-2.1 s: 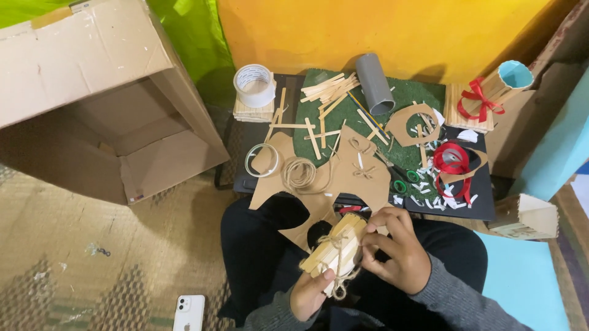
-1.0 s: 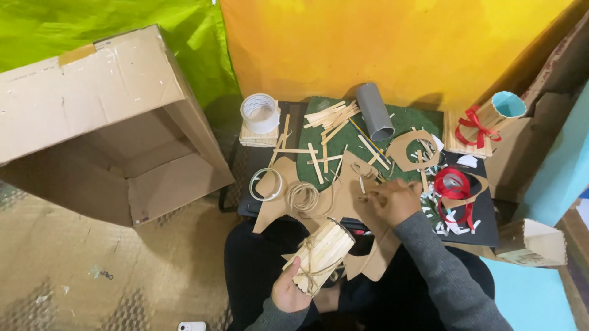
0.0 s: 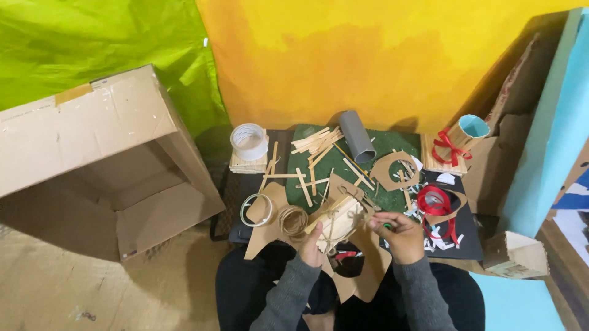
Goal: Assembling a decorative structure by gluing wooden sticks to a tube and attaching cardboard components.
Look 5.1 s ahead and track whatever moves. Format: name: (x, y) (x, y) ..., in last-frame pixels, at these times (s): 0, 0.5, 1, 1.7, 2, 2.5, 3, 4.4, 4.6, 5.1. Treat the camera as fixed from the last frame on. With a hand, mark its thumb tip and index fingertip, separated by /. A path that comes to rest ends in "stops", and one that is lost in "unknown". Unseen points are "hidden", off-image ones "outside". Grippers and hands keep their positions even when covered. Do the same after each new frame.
stick-covered tube with twine bows: (337, 222) (334, 227) (333, 226) (334, 227) (331, 231) (331, 241) (335, 246) (321, 229) (328, 229) (336, 227)
small twine bow: (364, 219) (348, 220) (341, 219) (344, 222) (340, 226) (343, 236) (343, 240) (316, 214) (323, 213) (333, 210)
left hand: (320, 224)/(328, 212) (325, 229)/(331, 216) (323, 231)/(328, 217) (309, 226)/(327, 217) (300, 224)/(329, 220) (299, 224)/(333, 229) (304, 228)/(336, 235) (291, 229)/(303, 210) (290, 229)/(307, 208) (338, 244)/(311, 216)
right hand: (368, 225)/(377, 214) (350, 228)/(359, 218) (348, 229)/(360, 219) (357, 225)/(377, 202) (393, 222)/(422, 197) (371, 236)/(391, 200) (352, 253)/(367, 212) (340, 260)/(341, 239) (341, 268)/(349, 240) (345, 266)/(353, 242)

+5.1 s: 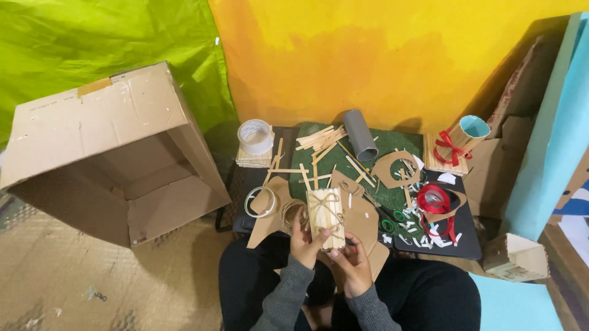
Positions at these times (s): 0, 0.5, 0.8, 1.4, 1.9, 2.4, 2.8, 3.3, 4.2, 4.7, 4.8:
stick-covered tube with twine bows: (326, 218) (345, 207) (350, 199) (347, 196) stops
small twine bow: (323, 202) (345, 190) (349, 185) (347, 182) stops
coil of jute twine: (294, 214) (294, 214) (294, 214) (294, 212) (295, 218) (296, 234) (293, 228) (290, 228) stops
left hand: (327, 234)/(303, 208) (313, 230)/(307, 213) (285, 221)/(284, 209) (288, 223)/(293, 218) (291, 224)/(294, 223) (314, 226)/(317, 224) (339, 216)/(340, 215) (335, 220)/(334, 216) (331, 219)/(332, 215) (326, 215)/(327, 208) (326, 213)/(329, 211)
right hand: (334, 255)/(343, 233) (354, 235)/(361, 225) (355, 224)/(366, 219) (312, 240)/(310, 225) (309, 236)/(305, 227) (328, 231)/(328, 224) (365, 220)/(367, 216) (362, 226)/(363, 221) stops

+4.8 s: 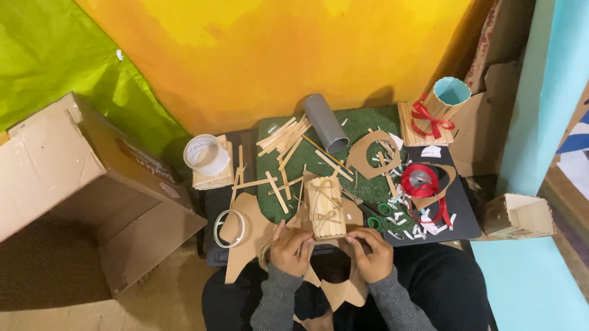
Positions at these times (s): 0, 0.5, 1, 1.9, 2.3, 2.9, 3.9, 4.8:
stick-covered tube with twine bows: (326, 209) (329, 208) (333, 207) (335, 205) (334, 205) (335, 204) (328, 200) (328, 197)
small twine bow: (323, 191) (327, 189) (338, 187) (345, 185) (346, 186) (346, 185) (337, 184) (338, 182)
left hand: (307, 238)/(310, 235) (313, 243)/(312, 240) (313, 244)/(310, 233) (323, 248)/(314, 233) (317, 242)/(311, 231) (318, 237)/(310, 232) (311, 236)/(297, 219) (312, 221)/(303, 218)
right hand: (350, 241)/(351, 235) (351, 238)/(351, 233) (347, 237)/(346, 231) (343, 236)/(342, 231) (341, 237)/(339, 230) (340, 239)/(345, 232) (343, 242)/(342, 230) (326, 231)/(332, 229)

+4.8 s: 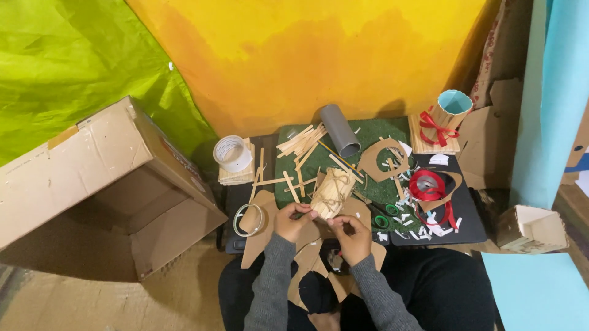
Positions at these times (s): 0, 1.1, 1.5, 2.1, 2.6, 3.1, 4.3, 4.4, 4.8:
stick-covered tube with twine bows: (332, 193) (319, 196) (305, 202) (312, 199) (298, 200) (299, 199) (297, 198) (297, 198) (285, 200)
left hand: (317, 215)/(309, 212) (303, 216)/(304, 211) (296, 230)/(299, 219) (310, 229)/(304, 223) (298, 230)/(294, 224) (301, 228)/(298, 222) (306, 223)/(307, 220) (303, 225)/(304, 219) (294, 244)/(287, 237)
right hand: (328, 222)/(334, 222) (335, 227)/(334, 219) (327, 235)/(329, 225) (332, 235)/(339, 226) (333, 227)/(333, 218) (326, 220)/(324, 214) (318, 220)/(316, 214) (323, 220)/(323, 212) (377, 226)/(384, 212)

